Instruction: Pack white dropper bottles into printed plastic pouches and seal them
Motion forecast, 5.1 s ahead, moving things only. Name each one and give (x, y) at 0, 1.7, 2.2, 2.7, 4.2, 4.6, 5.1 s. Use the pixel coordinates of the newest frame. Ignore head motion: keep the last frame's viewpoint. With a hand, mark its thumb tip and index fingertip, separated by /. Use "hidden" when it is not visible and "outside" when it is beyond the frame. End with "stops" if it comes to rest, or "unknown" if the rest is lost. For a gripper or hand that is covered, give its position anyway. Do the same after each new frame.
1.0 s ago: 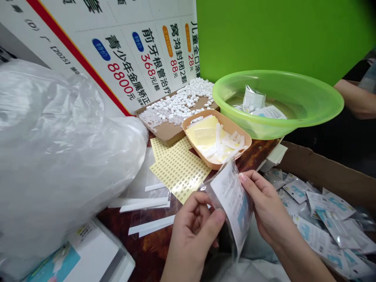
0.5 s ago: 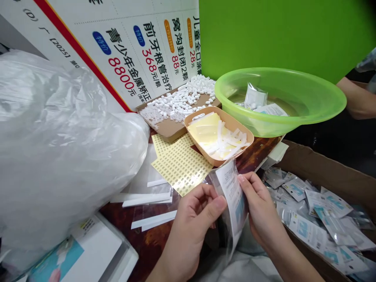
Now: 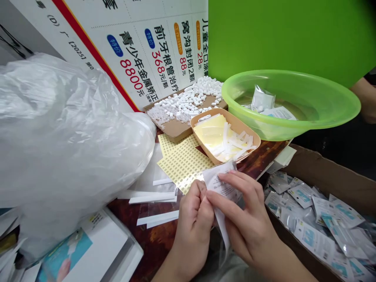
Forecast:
printed plastic pouch: (222, 200) hidden hidden (269, 104) stops
printed plastic pouch: hidden outside outside (203, 197) (211, 218) (194, 216) (208, 219)

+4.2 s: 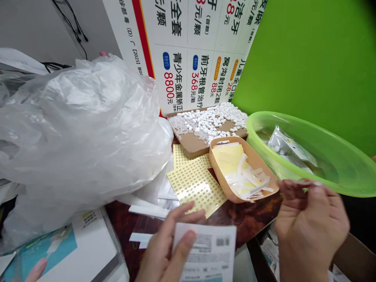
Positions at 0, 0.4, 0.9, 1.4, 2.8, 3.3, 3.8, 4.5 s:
printed plastic pouch: (204, 255) (185, 244) (202, 255) (202, 255) (219, 272) outside outside outside
left hand: (192, 227)/(192, 206) (169, 209)/(163, 196) (179, 220)/(181, 210) (190, 219)/(190, 210) (185, 219)/(193, 216) (182, 234)/(187, 252) (181, 239)/(186, 259) (193, 262)/(187, 261)
right hand: (302, 185)/(303, 187) (265, 184)/(264, 174) (205, 239)/(206, 203) (208, 228)/(196, 221) (219, 217)/(217, 210) (234, 232)/(242, 247) (234, 237)/(250, 259) (239, 244)/(250, 257)

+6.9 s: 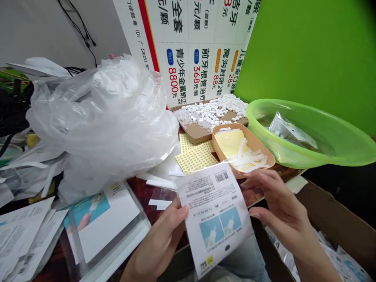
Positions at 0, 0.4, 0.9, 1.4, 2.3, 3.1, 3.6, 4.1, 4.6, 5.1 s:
printed plastic pouch: (214, 218) (211, 226) (222, 220) (214, 216) (211, 211) (202, 214) (204, 221) (208, 221) (200, 227) (203, 226)
left hand: (188, 203)/(203, 189) (191, 200)/(200, 190) (227, 217)/(215, 199) (220, 212)/(210, 188) (217, 213)/(213, 189) (207, 222)/(213, 192) (207, 225)/(194, 188) (196, 197)/(198, 196) (188, 193)/(193, 193) (189, 195)/(192, 192)
right hand: (252, 205)/(258, 176) (240, 200)/(236, 188) (240, 188)/(239, 192) (230, 199)/(221, 198) (217, 200)/(209, 188) unknown

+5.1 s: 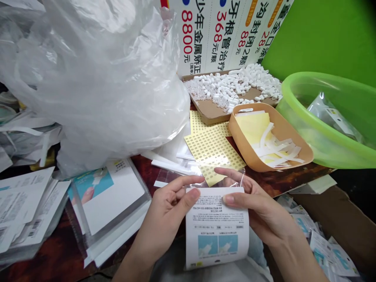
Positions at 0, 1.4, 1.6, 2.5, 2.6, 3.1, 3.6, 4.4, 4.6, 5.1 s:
printed plastic pouch: (217, 225) (199, 208) (196, 210) (202, 223) (204, 235) (204, 259) (206, 264) (210, 266) (209, 260) (211, 242)
left hand: (201, 186)/(203, 181) (179, 183)/(179, 184) (179, 185)/(178, 183) (184, 193)/(185, 192) (184, 196)/(189, 194) (181, 211)/(185, 218) (180, 218)/(181, 233) (199, 234)/(186, 233) (195, 229)/(187, 227) (194, 221)/(184, 223)
right hand: (226, 201)/(218, 172) (224, 187)/(228, 191) (222, 190)/(227, 193) (213, 198)/(206, 187) (217, 197)/(208, 189) (224, 216)/(225, 224) (232, 223)/(236, 239) (234, 228)/(236, 250) (245, 234)/(236, 246) (215, 207)/(230, 175)

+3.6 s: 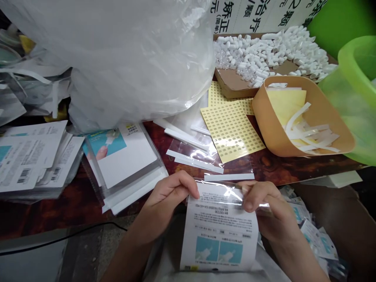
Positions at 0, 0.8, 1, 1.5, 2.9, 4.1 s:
printed plastic pouch: (220, 228) (223, 231) (222, 225) (227, 210) (244, 224) (248, 201)
left hand: (192, 185)/(195, 198) (213, 202)/(199, 199) (208, 197)/(201, 194) (210, 189)/(200, 189) (229, 196)/(232, 189) (247, 208)/(237, 173)
right hand: (250, 197)/(254, 212) (250, 202)/(252, 222) (264, 209)/(252, 218) (235, 179)/(251, 152) (258, 205)/(249, 194) (296, 174)/(296, 174)

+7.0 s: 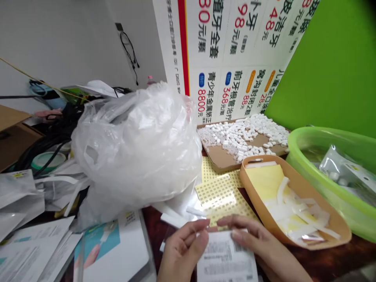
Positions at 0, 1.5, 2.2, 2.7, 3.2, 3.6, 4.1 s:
printed plastic pouch: (226, 259) outside hidden hidden outside outside outside
right hand: (232, 236)/(219, 227) outside outside outside outside outside/(284, 266) outside

